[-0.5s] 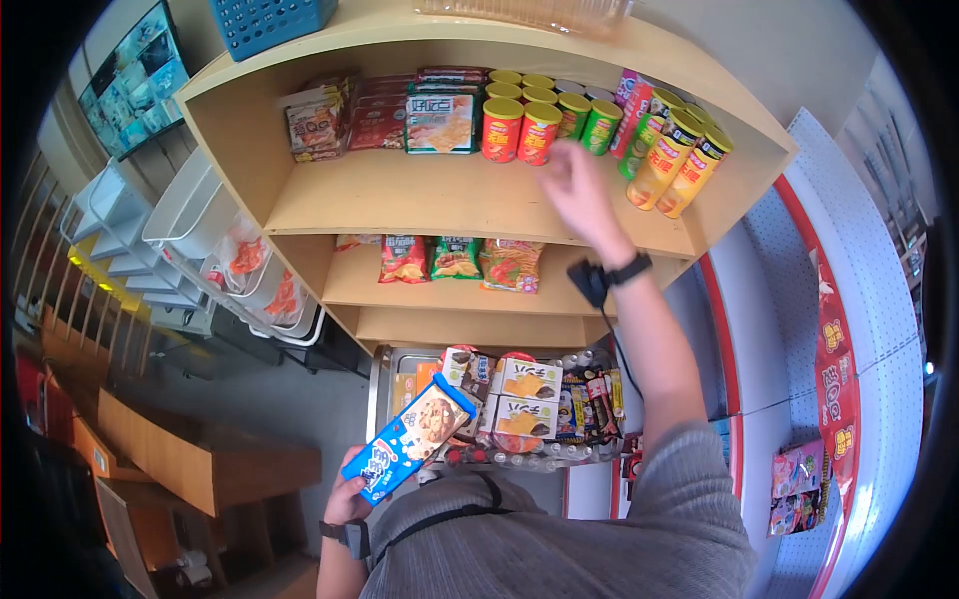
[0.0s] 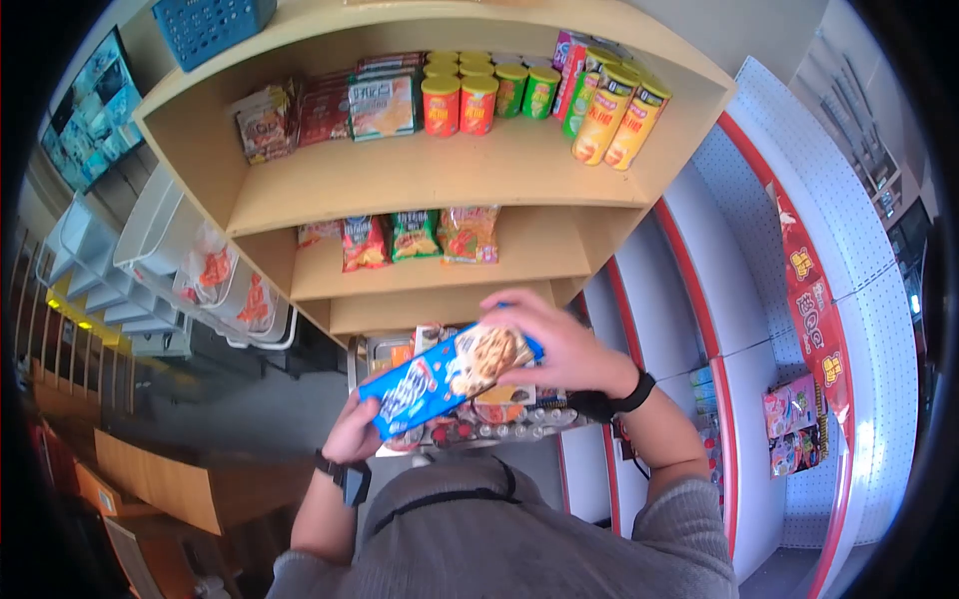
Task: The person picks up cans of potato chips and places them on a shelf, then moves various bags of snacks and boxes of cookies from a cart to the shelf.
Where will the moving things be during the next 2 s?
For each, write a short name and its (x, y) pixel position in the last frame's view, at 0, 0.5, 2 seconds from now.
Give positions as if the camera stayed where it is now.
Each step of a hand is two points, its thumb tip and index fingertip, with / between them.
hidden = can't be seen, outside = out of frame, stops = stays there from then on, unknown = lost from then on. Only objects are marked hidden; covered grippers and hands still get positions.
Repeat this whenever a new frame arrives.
blue cookie pack with light cookie picture: (448, 376) (469, 396) (516, 144)
left hand: (364, 394)/(393, 365) (370, 373)/(428, 379) (326, 408)/(352, 398)
right hand: (506, 393)/(483, 327) (524, 413)/(510, 360) (518, 172)/(540, 148)

